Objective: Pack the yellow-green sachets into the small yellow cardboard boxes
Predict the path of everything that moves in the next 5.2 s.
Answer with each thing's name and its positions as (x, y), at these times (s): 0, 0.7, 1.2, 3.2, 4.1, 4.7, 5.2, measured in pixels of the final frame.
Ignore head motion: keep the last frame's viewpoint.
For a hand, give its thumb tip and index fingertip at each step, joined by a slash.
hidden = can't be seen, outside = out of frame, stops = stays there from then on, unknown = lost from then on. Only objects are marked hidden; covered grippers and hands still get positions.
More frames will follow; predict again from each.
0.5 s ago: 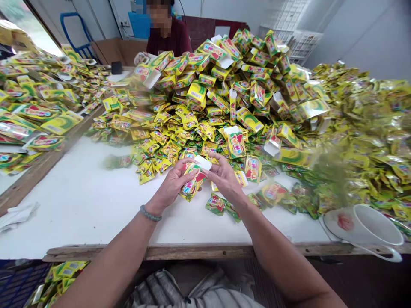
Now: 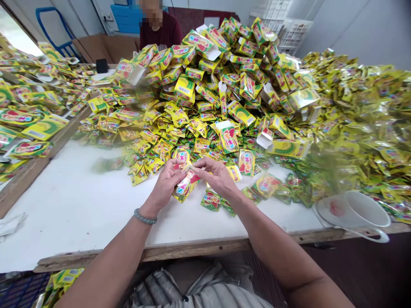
small yellow cardboard box: (233, 173) (233, 173) (233, 173) (210, 170) (182, 180) (185, 191) (182, 186)
yellow sachet: hidden hidden hidden (205, 155) (209, 160) (199, 174) hidden
right hand: (191, 168)/(192, 169) (192, 167)/(184, 166) (194, 168)/(188, 169) (210, 179)/(207, 160) (209, 159)/(208, 152) (194, 170)/(196, 170) (214, 177)/(217, 172)

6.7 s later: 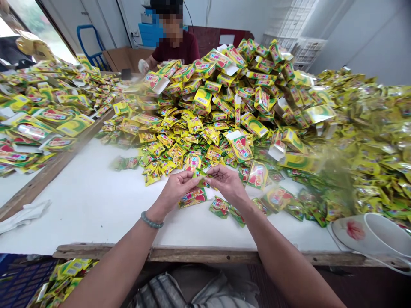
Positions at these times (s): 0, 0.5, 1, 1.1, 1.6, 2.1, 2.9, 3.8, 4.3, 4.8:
small yellow cardboard box: (192, 197) (196, 195) (193, 198) (193, 198) (192, 199) (193, 198) (197, 187) (196, 190) (193, 187) (191, 179)
green sachet: (201, 175) (201, 176) (194, 181) (195, 180) (191, 185) (193, 181) hidden hidden hidden hidden
yellow sachet: hidden hidden (214, 179) (215, 178) (204, 183) (206, 183) (222, 168) (206, 175) hidden hidden
left hand: (201, 179)/(200, 181) (207, 179)/(203, 179) (201, 176)/(196, 174) (200, 175)/(196, 173) (202, 177)/(199, 181) (204, 182)/(203, 178) (203, 183)/(200, 183) (204, 181)/(200, 173) (201, 179)/(198, 173) (195, 169)/(186, 161)
right hand: (204, 178)/(207, 174) (206, 176)/(208, 172) (214, 178)/(220, 177) (214, 180)/(219, 179) (201, 178)/(204, 178) (200, 179)/(201, 180) (216, 167)/(218, 166) (210, 172)/(211, 172) (201, 178)/(200, 178) (203, 174)/(205, 165)

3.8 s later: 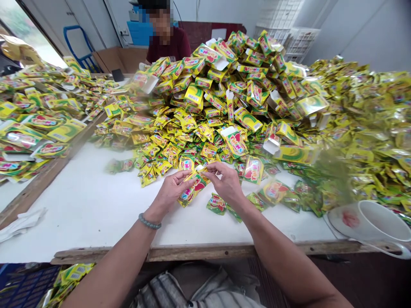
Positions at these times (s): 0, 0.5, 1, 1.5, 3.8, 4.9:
small yellow cardboard box: (192, 188) (188, 186) (187, 177) (191, 182) hidden hidden
green sachet: hidden hidden hidden hidden (211, 166) (197, 174)
left hand: (199, 179)/(195, 171) (196, 178)/(194, 171) (189, 168)/(181, 160) (196, 176)/(191, 166) unknown
right hand: (205, 169)/(207, 170) (196, 176)/(196, 176) (198, 172)/(200, 163) (199, 171)/(200, 176) (215, 166)/(213, 168) (202, 169)/(204, 176)

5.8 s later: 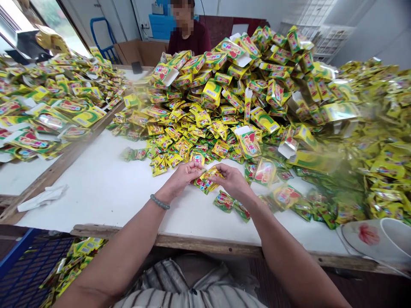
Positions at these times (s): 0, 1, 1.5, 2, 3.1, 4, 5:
small yellow cardboard box: (197, 160) (201, 164) (207, 151) (206, 176) (210, 182) (206, 181) (204, 181)
green sachet: (204, 182) (218, 168) (218, 168) hidden hidden hidden hidden
yellow sachet: hidden (229, 164) (227, 164) (238, 159) (224, 165) hidden (213, 164)
left hand: (209, 171)/(204, 170) (202, 175)/(197, 154) (198, 161)/(191, 155) (207, 173)/(203, 170) (216, 177)/(215, 175) (214, 175)/(213, 168) (212, 174)/(211, 166)

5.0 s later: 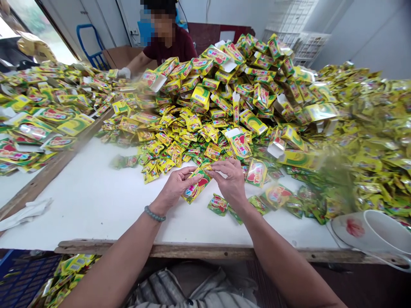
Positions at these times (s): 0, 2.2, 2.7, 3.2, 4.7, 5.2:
green sachet: (218, 204) (218, 204) (218, 204) (218, 204) (204, 182) (200, 188)

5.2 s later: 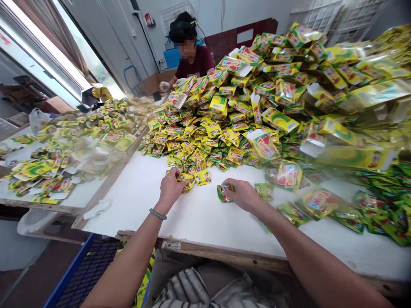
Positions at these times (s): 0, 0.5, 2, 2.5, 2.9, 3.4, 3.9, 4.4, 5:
small yellow cardboard box: (288, 175) (288, 175) (288, 175) (270, 180) (254, 184) (239, 174) (223, 192) (218, 200) (219, 185)
small yellow cardboard box: (264, 145) (264, 145) (264, 145) (254, 154) stops
green sachet: (225, 192) (245, 194) (245, 194) (245, 194) (245, 194) (245, 194) (245, 194) hidden hidden
yellow sachet: (186, 181) (218, 182) hidden hidden hidden hidden hidden hidden hidden
green sachet: hidden hidden (254, 167) (262, 166) (271, 160) (283, 154) (238, 174) (227, 181) hidden
left hand: (188, 179)/(181, 175) (228, 184)/(224, 183) (222, 175)/(213, 173) (226, 179)/(221, 181) (226, 187)/(235, 174) (233, 173)/(239, 169) (226, 187)/(227, 180) (228, 187)/(228, 188) (228, 187)/(226, 180)
right hand: (224, 190)/(222, 188) (224, 179)/(224, 180) (248, 164)/(247, 164) (252, 161)/(256, 161) (263, 152)/(267, 154) (277, 148)/(280, 145) (234, 174)/(234, 170) (227, 181)/(221, 176) (228, 176)/(228, 174)

